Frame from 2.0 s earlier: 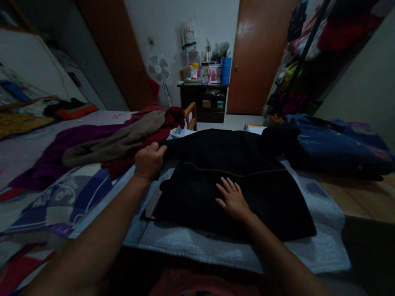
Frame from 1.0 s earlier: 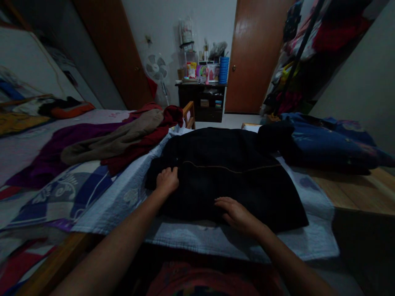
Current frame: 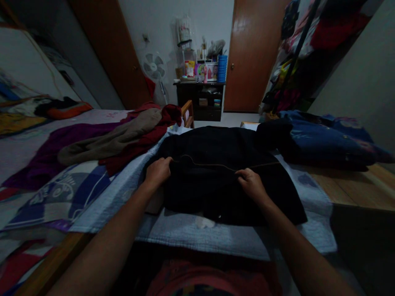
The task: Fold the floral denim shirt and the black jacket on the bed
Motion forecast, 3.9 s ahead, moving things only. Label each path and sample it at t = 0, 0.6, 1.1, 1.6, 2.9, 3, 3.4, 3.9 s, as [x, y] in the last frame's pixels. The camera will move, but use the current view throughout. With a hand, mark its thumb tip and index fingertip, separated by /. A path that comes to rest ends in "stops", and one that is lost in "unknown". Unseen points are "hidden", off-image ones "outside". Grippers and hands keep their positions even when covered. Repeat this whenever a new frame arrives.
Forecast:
left hand: [167, 166]/[172, 163] [201, 210]/[212, 204] [195, 204]/[199, 199] [175, 199]/[183, 196] [141, 202]/[153, 195] [147, 208]/[159, 198] [204, 233]/[217, 209] [217, 240]/[231, 213]
right hand: [239, 177]/[234, 174] [221, 206]/[217, 194] [221, 216]/[214, 204] [234, 207]/[221, 201] [252, 232]/[244, 224] [262, 227]/[254, 221] [304, 217]/[298, 195] [316, 215]/[310, 200]

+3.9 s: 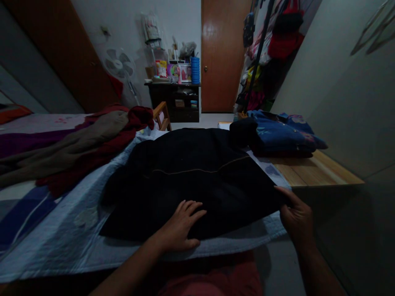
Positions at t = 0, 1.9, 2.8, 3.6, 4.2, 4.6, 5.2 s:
left hand: [195, 244]/[208, 213] [180, 175]/[175, 166] unknown
right hand: [277, 200]/[272, 187] [242, 144]/[245, 146] [180, 164]/[182, 156] [181, 167]/[184, 157] [183, 164]/[189, 156] [201, 157]/[205, 150] [227, 145]/[230, 144]

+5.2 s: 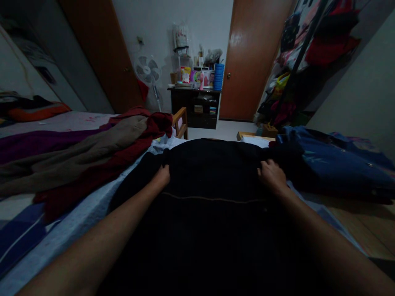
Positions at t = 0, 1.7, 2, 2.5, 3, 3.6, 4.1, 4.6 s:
left hand: [167, 175]/[172, 167] [183, 180]/[176, 169] stops

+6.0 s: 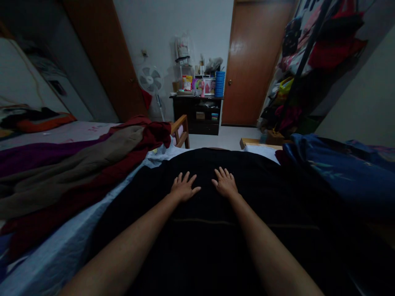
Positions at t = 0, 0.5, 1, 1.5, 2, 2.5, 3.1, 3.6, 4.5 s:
left hand: [201, 187]/[196, 176] [188, 164]/[186, 158] [192, 160]/[188, 152] [202, 162]/[198, 159] [199, 172]/[198, 161] [197, 196]/[201, 181] [194, 186]/[194, 184] [187, 179]/[192, 177] [188, 177]/[192, 175]
right hand: [212, 180]/[215, 170] [213, 180]/[217, 170] [228, 174]/[231, 168] [231, 174]/[231, 172] [235, 170]/[235, 171] [235, 168]/[234, 172] [228, 166]/[228, 171] [212, 164]/[214, 169] [210, 159]/[210, 163]

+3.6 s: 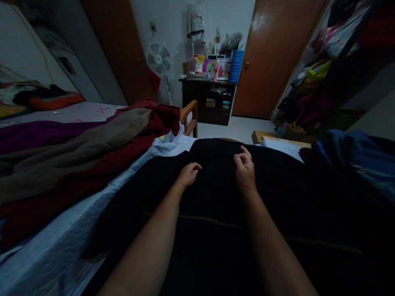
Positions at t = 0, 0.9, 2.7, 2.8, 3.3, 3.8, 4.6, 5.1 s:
left hand: [197, 171]/[202, 170] [197, 169]/[202, 167] [221, 186]/[221, 179] [217, 175]/[216, 171] [198, 138]/[204, 134] [216, 161]/[208, 150] [214, 146]/[206, 140] [224, 173]/[232, 168]
right hand: [229, 158]/[229, 165] [225, 152]/[224, 156] [253, 145]/[256, 138] [252, 150]/[256, 147] [250, 149]/[254, 141] [235, 156]/[240, 150] [232, 158]/[235, 152] [251, 157]/[258, 148]

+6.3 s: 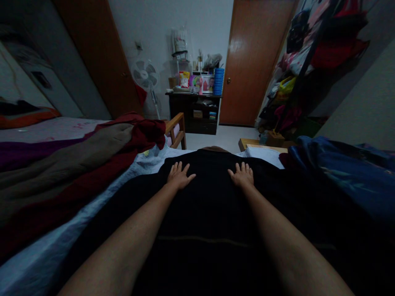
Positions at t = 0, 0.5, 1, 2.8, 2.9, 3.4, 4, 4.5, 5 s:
black jacket: [210, 239] [208, 240] [207, 237] [214, 242] [213, 242] [215, 240] [213, 239] [212, 245] [214, 255]
left hand: [194, 174]/[187, 164] [200, 191]/[196, 178] [201, 195]/[200, 183] unknown
right hand: [230, 169]/[238, 164] [212, 184]/[214, 173] [259, 170]/[258, 164] [296, 199]/[294, 202] [298, 201]/[297, 202] [296, 196]/[294, 203] [296, 208]/[300, 208] [307, 227]/[311, 225] [340, 278]/[333, 254]

